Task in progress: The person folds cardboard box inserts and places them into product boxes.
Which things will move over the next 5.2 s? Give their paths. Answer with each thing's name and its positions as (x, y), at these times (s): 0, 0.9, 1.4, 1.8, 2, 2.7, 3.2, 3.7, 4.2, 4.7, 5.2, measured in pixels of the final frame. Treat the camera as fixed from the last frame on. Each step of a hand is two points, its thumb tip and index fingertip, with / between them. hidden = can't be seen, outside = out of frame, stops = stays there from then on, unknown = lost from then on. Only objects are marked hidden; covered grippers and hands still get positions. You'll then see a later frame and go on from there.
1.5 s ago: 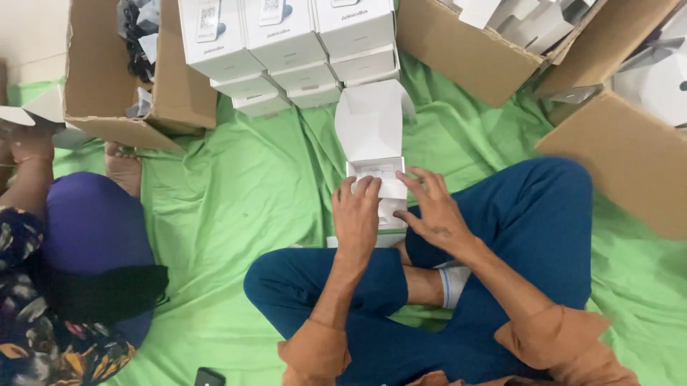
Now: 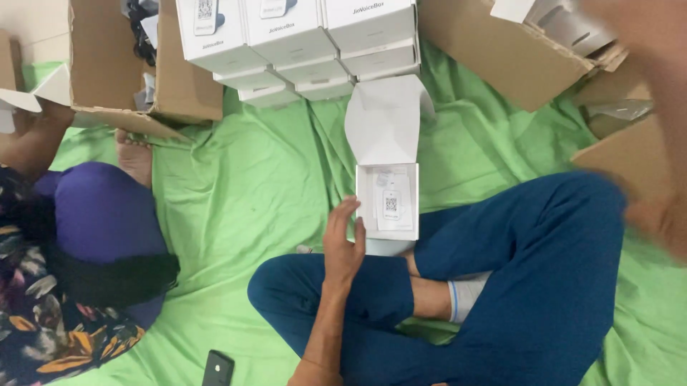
white product box with hinged lid: (388, 182) (388, 182) (388, 182) (388, 182) (388, 182) (388, 182) (388, 182) (388, 182) (381, 201) (405, 241) (397, 222)
white printed paper leaflets: (392, 200) (385, 210) (333, 249) (322, 240) (320, 234) (495, 257) outside outside hidden hidden hidden
left hand: (361, 217)/(357, 198) (391, 211)/(382, 196) (335, 248)/(327, 218) (315, 237)/(316, 222) (311, 234)/(313, 222) (490, 257)/(468, 222) outside (586, 271)/(595, 243) (335, 180)/(346, 175) (367, 219)/(369, 200) (353, 227)/(355, 211)

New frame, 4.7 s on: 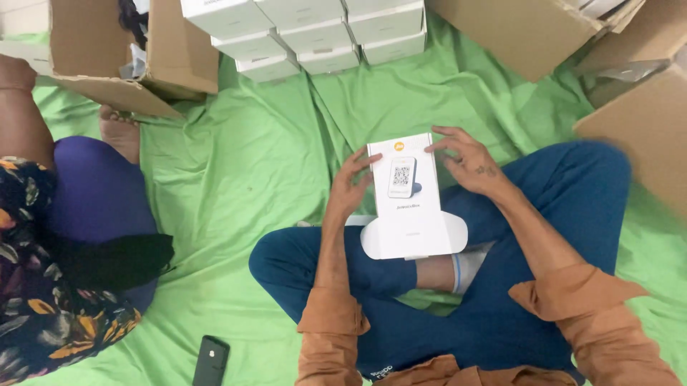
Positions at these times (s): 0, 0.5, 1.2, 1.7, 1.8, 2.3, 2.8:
white product box with hinged lid: (408, 195) (403, 173) (399, 175) (404, 184) (404, 184) (402, 190) (402, 163)
left hand: (370, 174)/(374, 154) (358, 178)/(359, 163) (366, 194)/(355, 166) (374, 204)/(364, 168) (373, 202)/(364, 166) (372, 210)/(372, 184) (383, 190)/(360, 156)
right hand: (447, 166)/(429, 147) (456, 181)/(429, 142) (439, 195)/(429, 146) (439, 202)/(432, 153) (438, 202)/(431, 155) (443, 208)/(430, 166) (420, 187)/(435, 121)

